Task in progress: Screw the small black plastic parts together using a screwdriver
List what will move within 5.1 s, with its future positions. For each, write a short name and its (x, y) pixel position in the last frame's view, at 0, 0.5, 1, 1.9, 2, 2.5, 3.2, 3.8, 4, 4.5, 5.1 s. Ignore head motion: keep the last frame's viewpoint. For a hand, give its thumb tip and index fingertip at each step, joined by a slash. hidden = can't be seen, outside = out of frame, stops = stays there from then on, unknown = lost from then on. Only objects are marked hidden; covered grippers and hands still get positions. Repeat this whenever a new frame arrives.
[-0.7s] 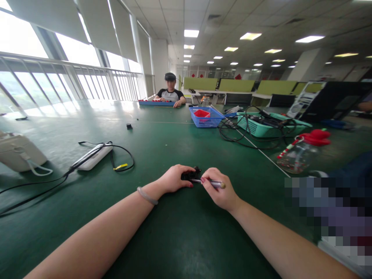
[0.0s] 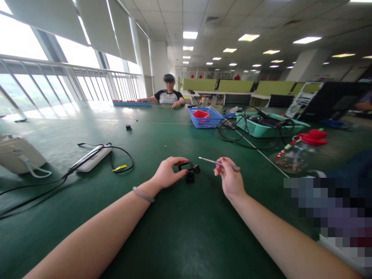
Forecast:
black plastic block: (190, 177) (190, 177) (189, 183) (97, 183) (98, 181) (89, 190) stops
small round black plastic part: (197, 169) (197, 169) hidden hidden hidden hidden (85, 184) hidden hidden hidden hidden
flat black plastic cover: (184, 165) (179, 172) hidden hidden hidden hidden (75, 192) (75, 192) (75, 192) (78, 184) (81, 175)
left hand: (187, 171)/(188, 161) (187, 171)/(182, 171) (194, 184)/(199, 178) (107, 183)/(111, 176) (105, 181)/(111, 173) (96, 171)/(97, 166) (83, 182)/(88, 176) (84, 185)/(92, 179) (85, 185)/(94, 178) (90, 181)/(93, 175) (87, 179)/(84, 171)
right hand: (222, 159)/(218, 164) (214, 161)/(212, 168) (223, 157)/(218, 165) (223, 156)/(219, 163) (223, 156)/(219, 163) (222, 156)/(217, 163) (222, 156)/(218, 163) (220, 156)/(216, 164) (219, 157)/(215, 165) stops

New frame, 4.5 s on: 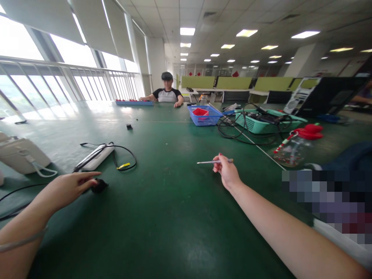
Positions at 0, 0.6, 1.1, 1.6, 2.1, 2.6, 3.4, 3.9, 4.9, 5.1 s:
silver screwdriver: (216, 161) (215, 162) (214, 162) (214, 162) (213, 161) (216, 171) (208, 189) (200, 193) stops
black plastic block: (100, 186) (100, 186) (99, 186) (102, 187) (128, 182) (189, 174) (189, 175) (188, 174) stops
flat black plastic cover: (84, 182) (87, 173) (102, 181) (103, 183) (124, 180) (186, 171) (184, 173) (182, 172) stops
left hand: (95, 179)/(98, 173) (93, 177)/(89, 169) (107, 183)/(101, 176) (107, 187)/(103, 176) (126, 186)/(132, 178) (187, 175)/(193, 163) (191, 179)/(194, 168) (188, 178)/(192, 168) (186, 178)/(187, 167) (186, 178)/(187, 169)
right hand: (219, 153)/(215, 160) (217, 154)/(213, 161) (217, 153)/(213, 161) (216, 154)/(213, 162) (215, 155)/(211, 162) (209, 166)/(212, 176) (199, 194)/(202, 193) (191, 198)/(197, 196) (192, 193)/(195, 194) (192, 193)/(195, 194)

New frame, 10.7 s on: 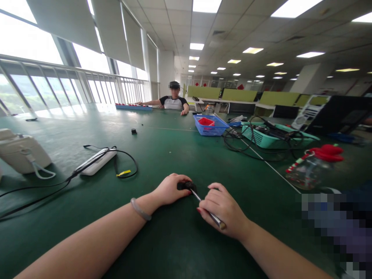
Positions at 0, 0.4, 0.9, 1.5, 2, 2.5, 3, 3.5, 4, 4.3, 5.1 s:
silver screwdriver: (208, 208) (208, 209) (209, 206) (209, 201) (216, 191) (217, 181) (215, 190) (216, 191) (211, 204) (206, 205) (212, 196)
black plastic block: (191, 188) (190, 187) (189, 189) (190, 189) (191, 189) (192, 190) (192, 191) (193, 192) stops
small round black plastic part: hidden hidden hidden (191, 181) (194, 180) (200, 175) stops
flat black plastic cover: (183, 185) (183, 186) (183, 186) (183, 187) (183, 187) (184, 188) (185, 189) (185, 189) (186, 190) stops
left hand: (190, 193)/(192, 183) (190, 193)/(193, 182) (190, 193)/(193, 181) (191, 193)/(193, 181) (190, 193)/(192, 181) (191, 195)/(194, 182) (191, 196)/(195, 184) (192, 198)/(195, 184) (193, 201)/(196, 184) (195, 204)/(199, 186) (195, 200)/(199, 186)
right hand: (201, 208)/(203, 213) (200, 207)/(203, 213) (201, 205)/(202, 210) (203, 199)/(202, 204) (209, 187)/(209, 193) (212, 181)/(211, 179) (210, 187)/(208, 193) (210, 189)/(207, 195) (205, 202)/(203, 206) (201, 205)/(199, 208) (204, 194)/(202, 198)

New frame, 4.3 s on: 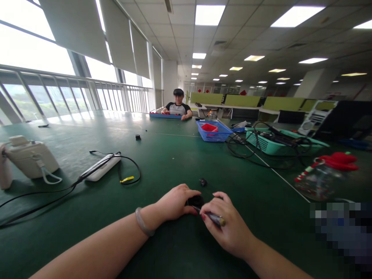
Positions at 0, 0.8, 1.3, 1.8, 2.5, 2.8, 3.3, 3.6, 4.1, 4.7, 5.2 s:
silver screwdriver: (210, 215) (215, 206) (228, 186) (224, 185) (222, 192) (226, 190) (225, 192) (223, 193) (221, 195) stops
black plastic block: (198, 203) (197, 203) (195, 200) (195, 200) (187, 195) hidden hidden hidden (108, 200) stops
small round black plastic part: (203, 182) (203, 182) (203, 182) (203, 182) (199, 201) hidden hidden hidden hidden (100, 175) (103, 190)
flat black plastic cover: (191, 201) (191, 201) (192, 188) (184, 192) hidden hidden hidden hidden hidden (92, 202) (92, 202)
left hand: (198, 214)/(202, 194) (198, 209)/(202, 194) (193, 192)/(197, 181) (190, 191)/(190, 191) (197, 197)/(195, 185) (208, 222)/(207, 198) (205, 212)/(204, 204) (182, 215)/(184, 209) (117, 178)/(119, 176) (110, 178)/(109, 170) (105, 185)/(107, 182)
right hand: (204, 215)/(202, 219) (208, 203)/(205, 208) (236, 180)/(227, 184) (227, 180)/(218, 183) (231, 180)/(219, 190) (236, 177)/(226, 187) (235, 179)/(225, 189) (231, 179)/(221, 190) (230, 180)/(220, 192) stops

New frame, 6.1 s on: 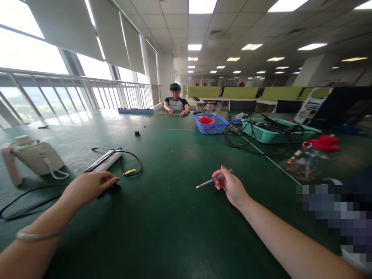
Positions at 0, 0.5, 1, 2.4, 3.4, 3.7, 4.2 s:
silver screwdriver: (214, 179) (214, 180) (214, 180) (214, 180) (213, 175) (205, 184) (205, 197)
black plastic block: (115, 188) (111, 186) (115, 187) (117, 188) (134, 183) (184, 188) (190, 181)
flat black plastic cover: (101, 189) (102, 187) (103, 185) (113, 186) (131, 180) (182, 186) (184, 179)
left hand: (118, 178)/(113, 180) (119, 185)/(114, 181) (106, 185)/(109, 175) (116, 190)/(127, 179) (132, 184)/(135, 174) (186, 193)/(189, 182) (190, 187)/(191, 175)
right hand: (221, 165)/(214, 177) (221, 165)/(213, 177) (221, 166)/(213, 178) (220, 166)/(214, 178) (217, 169)/(210, 175) (203, 186)/(198, 182) (203, 200)/(201, 201)

